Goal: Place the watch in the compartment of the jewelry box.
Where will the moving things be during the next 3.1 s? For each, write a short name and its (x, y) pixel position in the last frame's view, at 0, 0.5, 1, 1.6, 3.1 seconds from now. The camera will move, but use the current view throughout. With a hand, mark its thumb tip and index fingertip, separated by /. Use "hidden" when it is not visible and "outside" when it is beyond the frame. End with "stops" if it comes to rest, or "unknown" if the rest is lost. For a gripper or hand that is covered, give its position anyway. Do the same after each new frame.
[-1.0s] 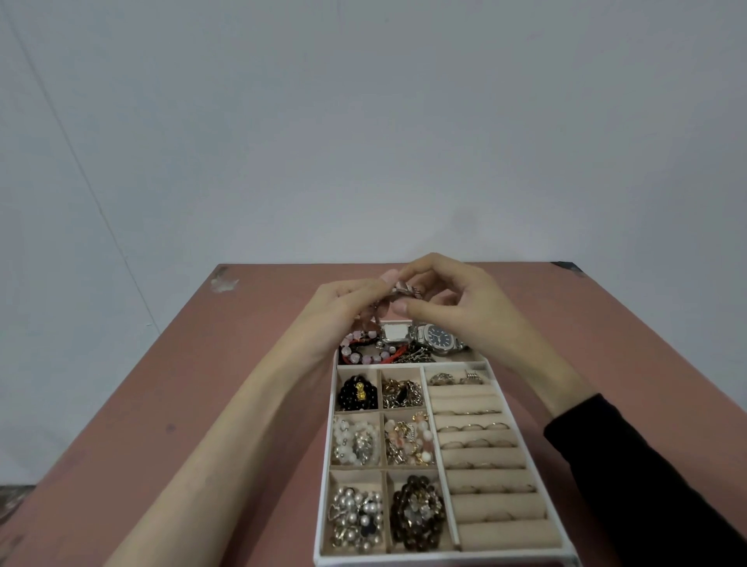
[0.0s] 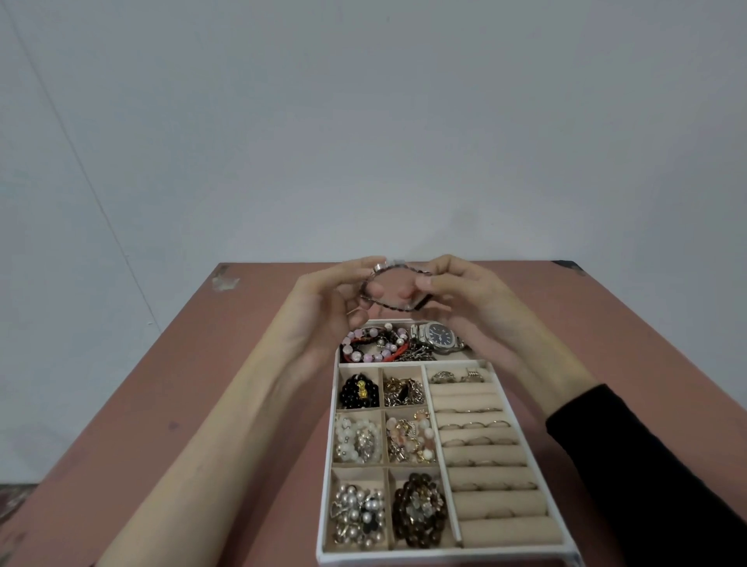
silver watch with rectangular face: (397, 285) (404, 316) (441, 333) (443, 354) (363, 351)
white jewelry box: (424, 429) (424, 429) (424, 429) (424, 429) (427, 384)
left hand: (378, 272)/(390, 266) (413, 304)/(409, 303) (418, 331)/(416, 313) (422, 341)/(434, 335) (314, 356)/(318, 366)
right hand: (414, 289)/(419, 281) (398, 312)/(402, 305) (465, 335)/(447, 321) (458, 347)/(453, 344) (520, 361)/(500, 354)

